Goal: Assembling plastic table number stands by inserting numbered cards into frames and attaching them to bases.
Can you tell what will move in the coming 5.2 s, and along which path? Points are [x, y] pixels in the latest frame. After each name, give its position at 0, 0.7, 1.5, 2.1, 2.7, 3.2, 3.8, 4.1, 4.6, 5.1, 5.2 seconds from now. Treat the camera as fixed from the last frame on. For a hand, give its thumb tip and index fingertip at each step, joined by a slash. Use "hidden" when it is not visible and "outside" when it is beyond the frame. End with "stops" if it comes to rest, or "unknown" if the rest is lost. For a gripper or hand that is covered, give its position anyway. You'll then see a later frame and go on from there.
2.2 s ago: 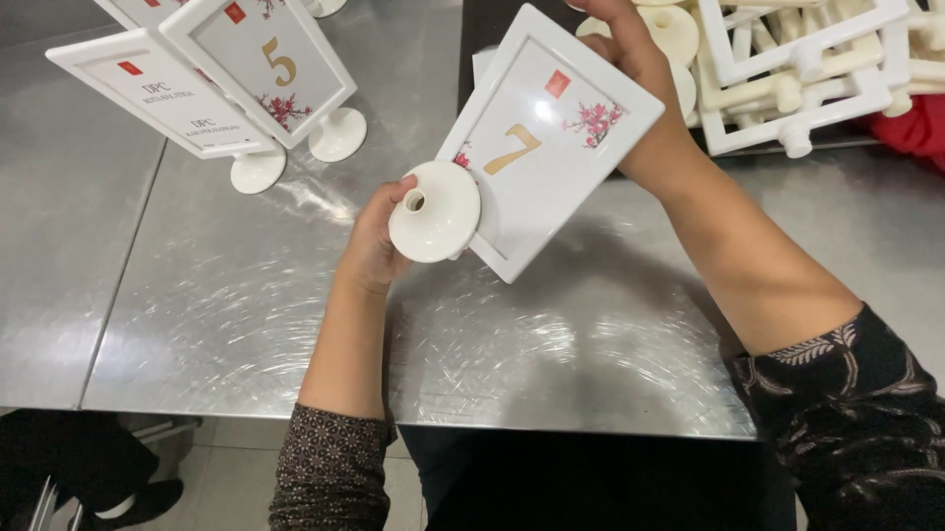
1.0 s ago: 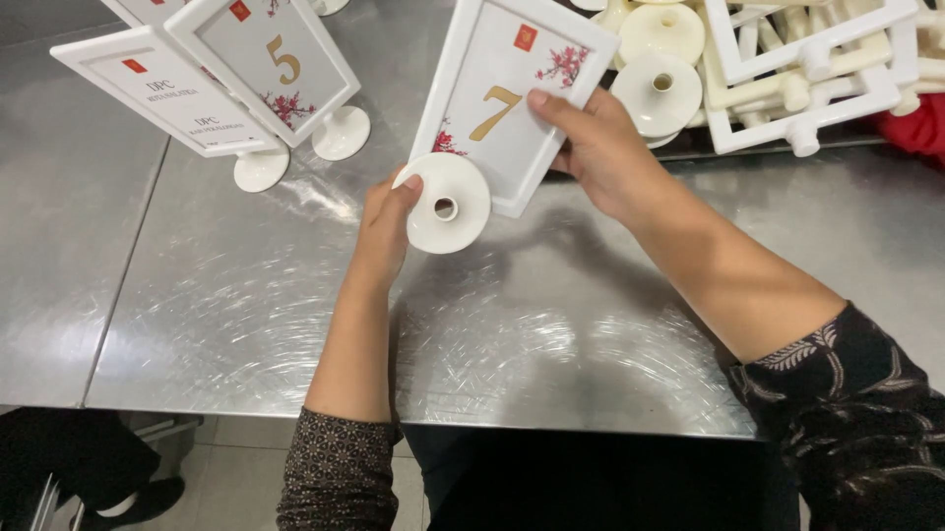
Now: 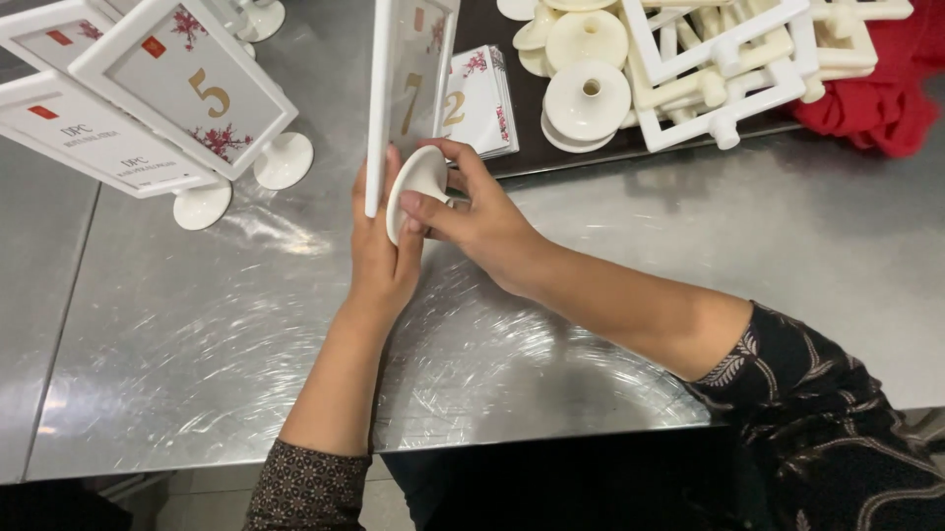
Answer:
white plastic sign frame: [411, 81] [376, 114] [430, 146] [429, 149] [438, 155] [436, 161] [448, 166] [447, 163] [431, 166] [429, 173] [432, 175]
number 7 card: [413, 86] [376, 116] [430, 149] [430, 155] [439, 161] [436, 165] [453, 165] [451, 165] [433, 172] [431, 180] [433, 181]
round white stand base: [418, 195] [589, 42] [615, 43] stops
left hand: [414, 211]/[386, 149] [348, 193]/[253, 144] [362, 188]/[340, 159] [406, 206]/[391, 168] [418, 218]/[405, 179] [407, 218]/[397, 180] [414, 213]/[409, 178] [397, 201]/[406, 178] [393, 205]/[388, 178] [397, 209]/[396, 181] [399, 209]/[400, 180]
right hand: [406, 196]/[422, 140] [586, 34]/[606, 16] [513, 50]/[495, 47] [491, 93]/[466, 70] [491, 77]/[487, 73] [492, 85]/[482, 85] [512, 90]/[510, 95] [530, 71]/[527, 75] [492, 92]/[473, 79] [486, 123]/[467, 86] [487, 124]/[466, 90]

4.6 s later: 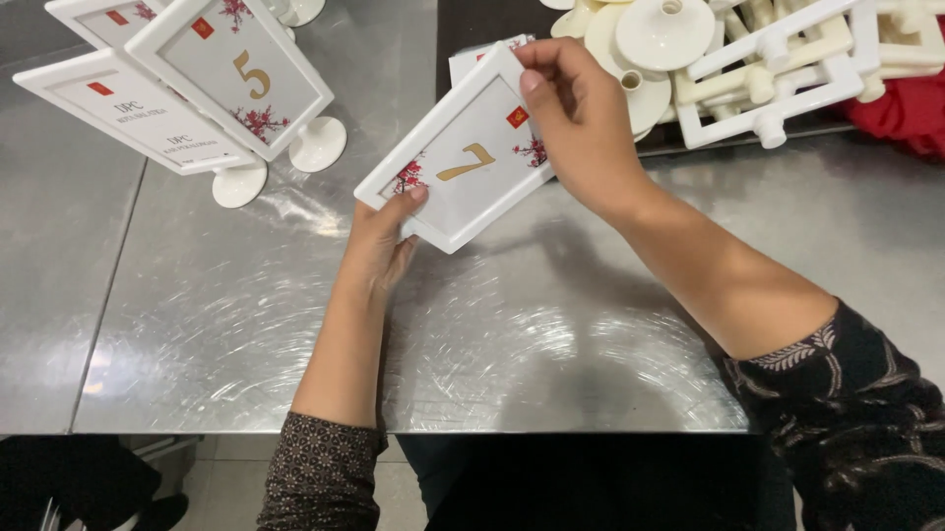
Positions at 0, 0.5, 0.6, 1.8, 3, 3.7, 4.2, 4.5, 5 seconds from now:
white plastic sign frame: [467, 150] [463, 157] [466, 159] [487, 161] [483, 155] [488, 164] [479, 159] [478, 122] [405, 134]
number 7 card: [468, 156] [465, 165] [468, 165] [487, 164] [487, 157] [493, 167] [484, 161] [488, 121] [421, 137]
left hand: [426, 188]/[421, 162] [430, 193]/[429, 165] [431, 193]/[433, 164] [449, 210]/[446, 170] [446, 193]/[444, 164] [448, 194]/[449, 171] [385, 175]/[399, 173] [359, 184]/[381, 131] [462, 199]/[450, 152]
right hand: [534, 75]/[515, 62] [525, 107]/[508, 69] [526, 109]/[507, 73] [533, 101]/[536, 76] [571, 65]/[571, 68] [554, 87]/[553, 93] [560, 81]/[560, 86] [585, 54]/[581, 61] [526, 109]/[523, 110]

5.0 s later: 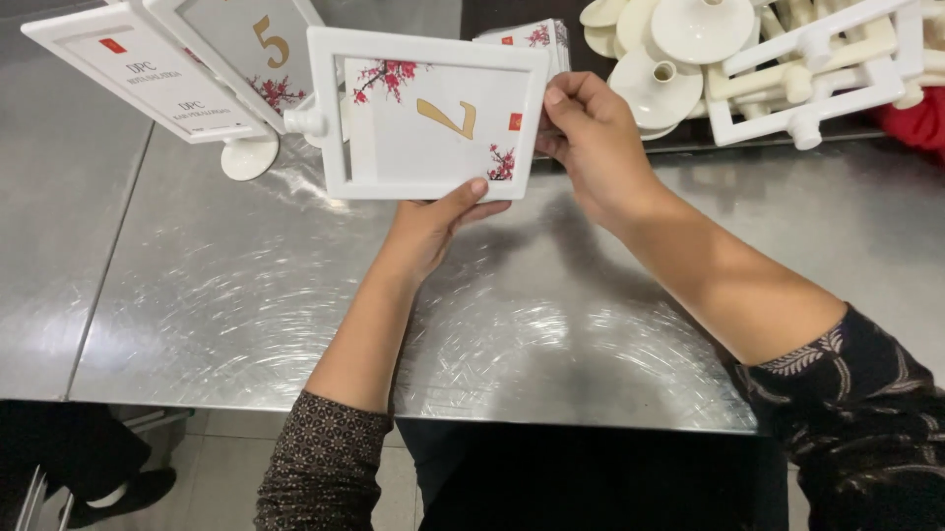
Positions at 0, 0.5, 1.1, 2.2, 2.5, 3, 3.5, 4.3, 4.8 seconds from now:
white plastic sign frame: [428, 114] [415, 123] [427, 109] [424, 106] [409, 101] [391, 105] [378, 105] [257, 99] [271, 104]
number 7 card: [444, 118] [431, 123] [445, 117] [478, 119] [487, 118] [484, 117] [494, 119] [578, 77] [532, 174]
left hand: [484, 184]/[471, 136] [475, 180]/[463, 134] [471, 175]/[457, 136] [468, 177]/[457, 139] [453, 171]/[441, 136] [439, 168]/[429, 125] [427, 167]/[408, 106] [333, 150]/[289, 93] [351, 148]/[329, 101]
right hand: [554, 95]/[551, 96] [538, 107]/[530, 86] [542, 116]/[534, 100] [550, 115]/[548, 109] [558, 109]/[558, 105] [555, 107]/[557, 100] [559, 107]/[568, 65] [635, 60]/[621, 61] [540, 177]/[523, 161]

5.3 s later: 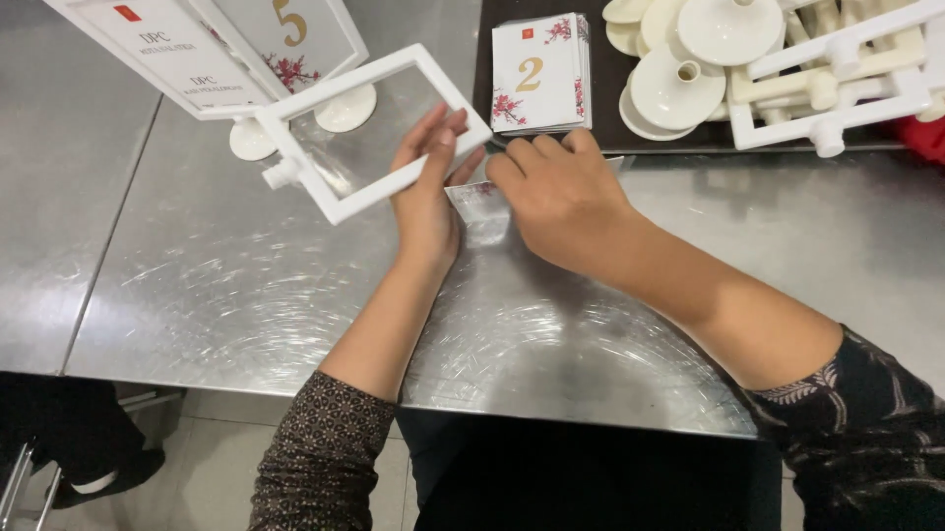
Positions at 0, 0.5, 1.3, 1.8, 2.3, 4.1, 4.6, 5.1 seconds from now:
white plastic sign frame: [375, 133] [337, 125] [344, 107] [377, 105] [407, 104] outside stops
number 7 card: [509, 183] [516, 151] [528, 66] [523, 64] [529, 68] [508, 55] stops
white plastic sign frame: [281, 27] [281, 27] [281, 27] [281, 27] [281, 27] [288, 28] [310, 35] [359, 4]
number 5 card: [288, 24] [288, 24] [288, 24] [288, 24] [288, 24] [292, 24] [312, 32] [362, 7]
left hand: [447, 135]/[439, 108] [429, 132]/[427, 110] [437, 134]/[449, 131] [454, 147]/[470, 143] [470, 156]/[483, 156] [324, 98]/[277, 91] [315, 90]/[302, 93] [307, 83]/[289, 62]
right hand: [518, 183]/[501, 172] [533, 155]/[516, 148] [585, 103]/[560, 95] [588, 98]/[562, 89] [600, 97]/[562, 87] unknown

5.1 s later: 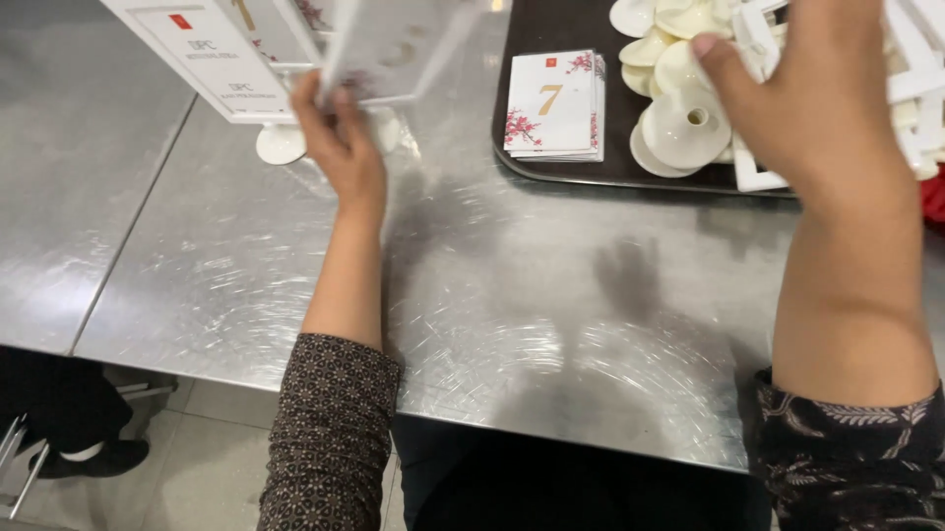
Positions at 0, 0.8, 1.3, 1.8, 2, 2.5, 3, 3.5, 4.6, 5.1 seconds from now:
white plastic sign frame: [402, 32] [565, 93] [551, 104] [545, 111] [544, 113] [540, 121] [526, 87] [530, 108] [536, 123] [514, 154]
number 5 card: [405, 35] [567, 98] [557, 108] [547, 114] [546, 116] [547, 127] [519, 85] [525, 106] [530, 122] [511, 152]
round white stand base: [376, 130] [429, 127] [423, 151] [408, 139] [408, 141] [433, 144] [378, 130] [385, 149] [423, 140] [427, 127]
left hand: [341, 97]/[327, 76] [463, 186]/[402, 74] [451, 185]/[402, 93] [418, 157]/[400, 90] [418, 150]/[402, 92] [411, 98]/[450, 91] [396, 141]/[374, 79] [416, 170]/[372, 103] [398, 104]/[443, 111] [406, 115]/[447, 109]
right hand: [682, 46]/outside [649, 55]/[640, 47] [644, 53]/[646, 78] [622, 69]/[619, 58] [618, 74]/[629, 73] [615, 116]/[658, 77] [637, 82]/[628, 24] [633, 93]/[615, 45] [624, 95]/[639, 97] [568, 132]/[577, 139]

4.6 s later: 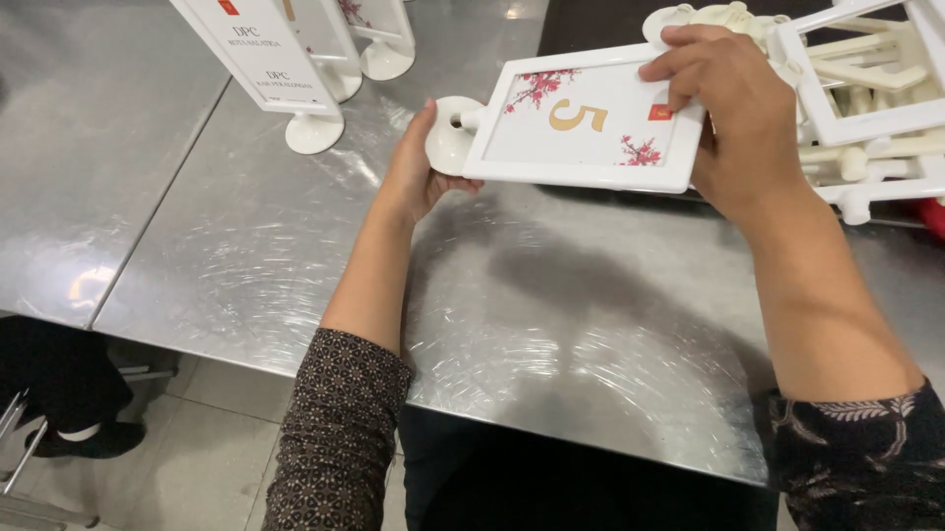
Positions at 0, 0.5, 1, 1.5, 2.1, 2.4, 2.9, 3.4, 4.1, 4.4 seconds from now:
white plastic sign frame: [588, 118] [545, 153] [501, 202] [536, 290] [472, 121] [444, 81] [473, 82] [505, 90] [546, 99] [542, 99]
number 5 card: [583, 117] [543, 151] [503, 197] [536, 288] [467, 125] [440, 82] [469, 85] [507, 95] [555, 104] [552, 105]
round white stand base: [455, 136] [459, 124] [461, 131] [524, 190] [615, 25] [672, 20] [672, 17] [680, 23] stops
left hand: [432, 100]/[473, 110] [438, 112]/[478, 108] [442, 108]/[475, 116] [512, 142]/[544, 175] [385, 91]/[410, 110] [356, 85]/[383, 98] [386, 85]/[402, 80] [389, 85]/[407, 61] [486, 109]/[464, 85] [479, 109]/[458, 87]
right hand: [661, 101]/[678, 103] [602, 134]/[611, 141] [554, 312]/[530, 174] [508, 238]/[496, 185] [583, 47]/[616, 2] [647, 60]/[663, 24] [644, 65]/[645, 47] [580, 33]/[559, 57] [605, 83]/[609, 70] [641, 88]/[632, 80]

